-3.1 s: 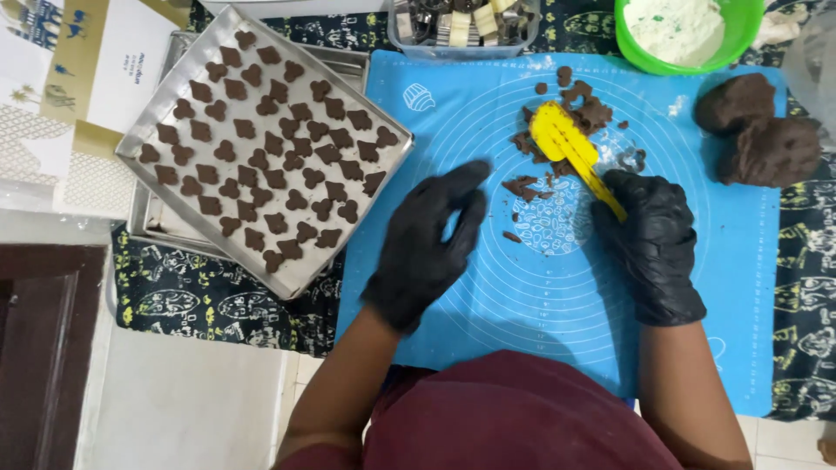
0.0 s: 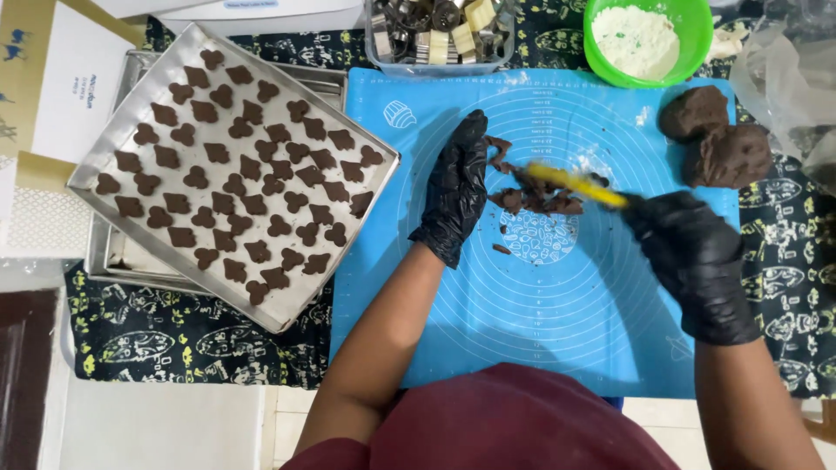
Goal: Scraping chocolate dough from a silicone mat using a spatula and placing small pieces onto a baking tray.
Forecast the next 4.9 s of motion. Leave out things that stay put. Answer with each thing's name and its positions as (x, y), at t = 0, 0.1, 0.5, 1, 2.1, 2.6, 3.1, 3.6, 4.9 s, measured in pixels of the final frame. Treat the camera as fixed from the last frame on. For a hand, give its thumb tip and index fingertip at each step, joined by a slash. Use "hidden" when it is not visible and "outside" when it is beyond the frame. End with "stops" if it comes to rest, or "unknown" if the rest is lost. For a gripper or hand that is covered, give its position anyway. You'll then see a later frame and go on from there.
yellow spatula: (594, 192) (623, 165) (560, 133) (588, 193) (594, 151) (500, 189) (541, 159) (525, 155) (600, 140)
pile of chocolate dough scraps: (536, 193) (538, 197) (538, 197) (543, 214) stops
left hand: (471, 156)/(483, 128) (454, 153)/(473, 123) (453, 149)/(453, 112) (434, 148)/(445, 108) (387, 102)/(425, 68) (352, 56)/(348, 74) (361, 70)/(347, 42) (401, 105)/(369, 67) (442, 67)/(421, 22)
right hand: (620, 194)/(665, 217) (680, 186)/(676, 184) (573, 145)/(575, 136) (626, 209)/(634, 221) (626, 160)/(631, 160) (527, 178)/(521, 171) (588, 168)/(577, 155) (560, 165)/(561, 147) (630, 150)/(633, 148)

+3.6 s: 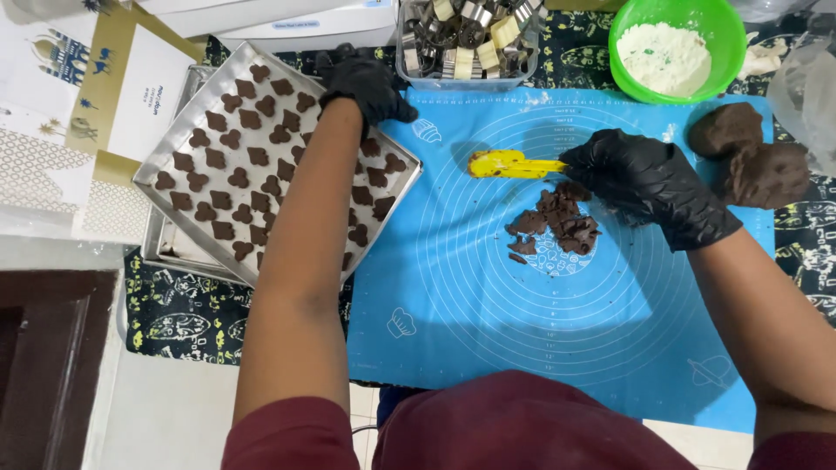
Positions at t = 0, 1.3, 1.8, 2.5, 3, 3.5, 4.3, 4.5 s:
yellow spatula: (538, 166) (612, 150) (590, 189) (680, 157) (634, 176) (593, 214) (663, 262) (683, 263)
left hand: (423, 115)/(396, 80) (458, 80)/(439, 40) (521, 158)/(529, 125) (548, 191)/(555, 144) (557, 199)/(568, 155) (524, 152)/(530, 125) (570, 99)/(579, 77) (625, 148)/(603, 138)
right hand: (573, 176)/(574, 159) (644, 163)/(647, 162) (625, 205)/(617, 185) (716, 205)/(719, 196) (662, 207)/(654, 188) (633, 228)/(664, 249) (719, 287)/(732, 301) (725, 306)/(729, 288)

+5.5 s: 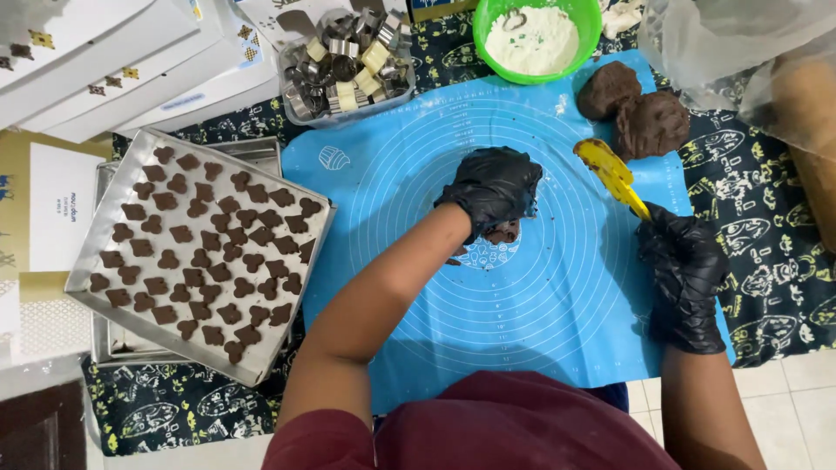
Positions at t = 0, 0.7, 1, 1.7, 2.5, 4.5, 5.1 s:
yellow spatula: (624, 191) (581, 164) (562, 183) (519, 221) (560, 202) stops
pile of chocolate dough scraps: (498, 232) (498, 232) (498, 232) (498, 232) (498, 232) (460, 236) (447, 254)
small metal cookie cutter: (530, 208) (511, 38) stops
left hand: (545, 185)/(529, 181) (547, 103)/(556, 99) (534, 138)/(578, 108) (513, 143)/(526, 94) (309, 396)/(286, 383) (398, 182)/(406, 151) (394, 183)/(407, 154)
right hand: (646, 227)/(647, 234) (606, 195)/(599, 184) (584, 211)/(590, 194) (550, 238)/(569, 245) (739, 308)/(740, 309) (440, 274)/(426, 206) (412, 263)/(417, 243)

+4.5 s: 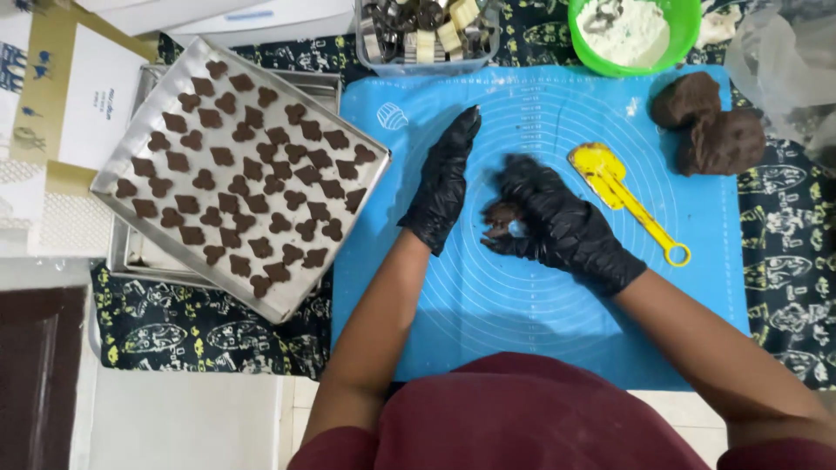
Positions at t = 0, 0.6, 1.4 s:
pile of chocolate dough scraps: (504, 214) (487, 230) hidden
right hand: (492, 244)/(494, 172) (466, 227)/(471, 209) (487, 154)/(485, 116)

